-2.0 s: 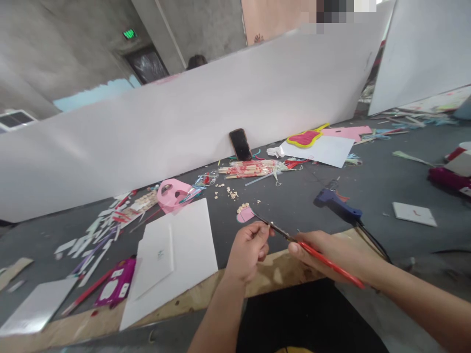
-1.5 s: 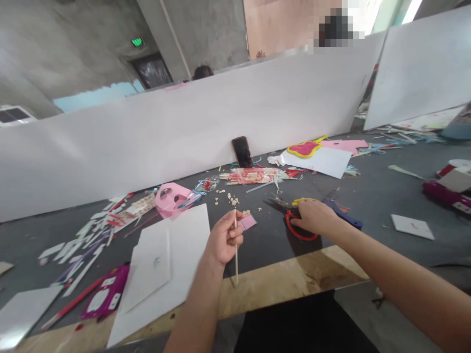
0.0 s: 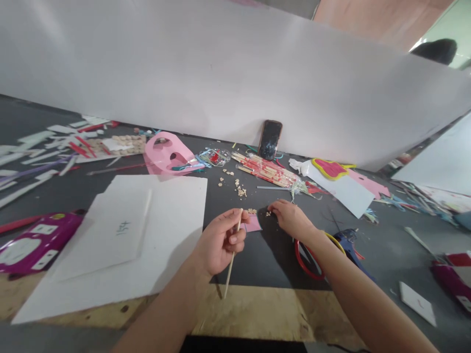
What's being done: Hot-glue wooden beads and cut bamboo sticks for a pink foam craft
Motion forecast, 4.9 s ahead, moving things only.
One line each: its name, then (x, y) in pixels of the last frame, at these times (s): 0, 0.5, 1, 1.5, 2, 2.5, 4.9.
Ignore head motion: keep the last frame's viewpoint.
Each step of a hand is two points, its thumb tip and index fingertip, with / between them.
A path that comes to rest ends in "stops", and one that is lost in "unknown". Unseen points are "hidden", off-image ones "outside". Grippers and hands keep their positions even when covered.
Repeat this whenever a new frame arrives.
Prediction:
scissors with red and yellow handles: (308, 250) (308, 250) (308, 242) (381, 288) (313, 321) (320, 336) (292, 330)
thin bamboo stick: (233, 255) (233, 255) (240, 257) (243, 262) hidden hidden hidden
left hand: (243, 211)/(244, 218) (243, 210)/(244, 217) (249, 216)/(250, 216) (262, 226)/(259, 226) (302, 282)/(295, 278) (311, 298)/(305, 297) unknown
right hand: (276, 209)/(268, 211) (295, 212)/(288, 209) (307, 250)/(310, 233) (367, 296)/(371, 256) outside/(302, 292) outside/(308, 298) (282, 352)/(298, 332)

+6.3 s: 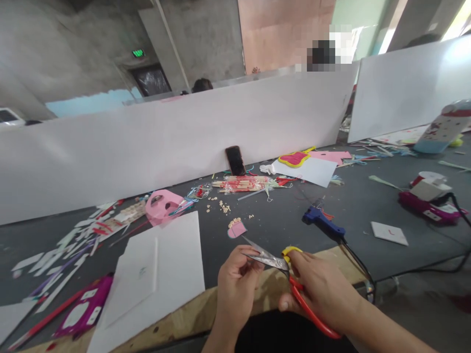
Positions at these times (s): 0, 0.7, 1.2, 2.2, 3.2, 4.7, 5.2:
scissors with red and yellow handles: (291, 273) (294, 278) (293, 281) (296, 236) (308, 237) (308, 237) (303, 232)
thin bamboo stick: hidden hidden hidden hidden (228, 234) (227, 249) (226, 250)
left hand: (263, 259)/(265, 263) (263, 261)/(264, 262) (264, 266)/(266, 271) (240, 234)/(240, 241) (228, 215)/(229, 222) (229, 215)/(231, 218) (227, 217)/(228, 218)
right hand: (281, 289)/(291, 276) (283, 283)/(292, 280) (281, 292)/(289, 282) (299, 242)/(300, 232) (274, 175)/(275, 171) (268, 212)/(267, 212) (304, 235)/(299, 223)

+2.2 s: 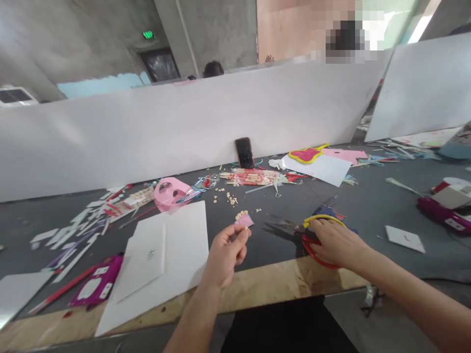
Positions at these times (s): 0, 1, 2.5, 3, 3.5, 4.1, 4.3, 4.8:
scissors with red and yellow handles: (303, 234) (315, 237) (315, 237) (310, 231) (313, 243) (316, 262) (309, 257) (299, 272)
thin bamboo stick: hidden (236, 227) (235, 242) (234, 243) (235, 243) (253, 280) (253, 279) hidden
left hand: (251, 229)/(250, 235) (237, 208)/(237, 216) (238, 209)/(240, 211) (236, 210)/(237, 212) (240, 212)/(243, 213) (271, 247)/(270, 252) (269, 245)/(267, 248) (270, 249)/(269, 252)
right hand: (308, 241)/(309, 232) (283, 172)/(285, 168) (277, 209)/(276, 208) (313, 234)/(308, 222) unknown

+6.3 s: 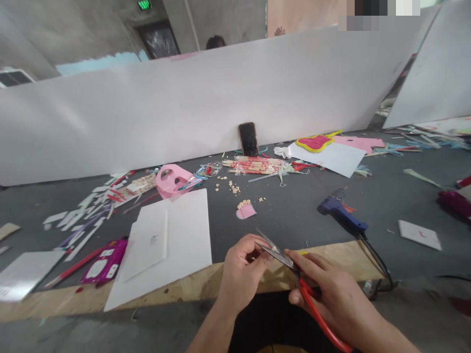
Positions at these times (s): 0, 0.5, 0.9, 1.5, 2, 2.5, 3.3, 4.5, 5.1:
left hand: (273, 250)/(273, 253) (275, 256)/(277, 262) (274, 251)/(278, 256) (276, 256)/(280, 262) (273, 250)/(277, 254) (276, 252)/(282, 262) stops
right hand: (290, 288)/(284, 252) (288, 299)/(284, 254) (289, 282)/(283, 256) (287, 295)/(285, 252) (290, 278)/(286, 252) (288, 290)/(286, 254) (288, 282)/(286, 249) (287, 289)/(286, 249) (291, 267)/(289, 256)

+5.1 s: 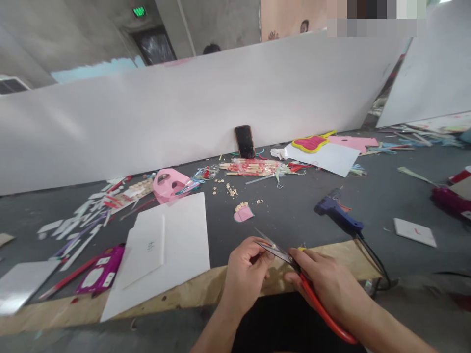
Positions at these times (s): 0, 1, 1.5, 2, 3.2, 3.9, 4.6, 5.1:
scissors with red and yellow handles: (300, 273) (300, 271) (301, 271) (302, 265) (303, 206) stops
thin bamboo stick: hidden hidden hidden hidden (229, 207) (218, 204) stops
left hand: (272, 248)/(276, 261) (270, 249)/(278, 256) (268, 244)/(274, 250) (269, 239)/(271, 243) (249, 205)/(252, 205) (234, 196)/(238, 196) stops
right hand: (288, 269)/(287, 257) (284, 286)/(283, 251) (286, 265)/(287, 268) (283, 261)/(287, 264) (253, 201)/(259, 210) (266, 198)/(262, 201) (264, 197)/(259, 198) (264, 197)/(257, 195)

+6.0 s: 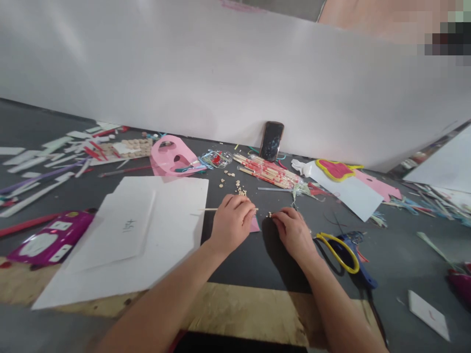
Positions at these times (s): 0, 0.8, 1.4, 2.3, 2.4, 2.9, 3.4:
thin bamboo stick: (227, 209) (227, 209) (232, 216) (245, 232) (246, 248) (273, 332) (272, 328)
left hand: (252, 209)/(255, 210) (253, 209)/(255, 210) (256, 210)/(258, 211) (240, 235)/(251, 232) (245, 252)/(256, 249) (305, 314)/(314, 309) (297, 318)/(315, 304)
right hand: (276, 217)/(269, 217) (282, 220)/(269, 214) (335, 224)/(327, 215) (413, 276)/(365, 258) (429, 278)/(364, 249) (418, 316)/(344, 251) (407, 300)/(347, 258)

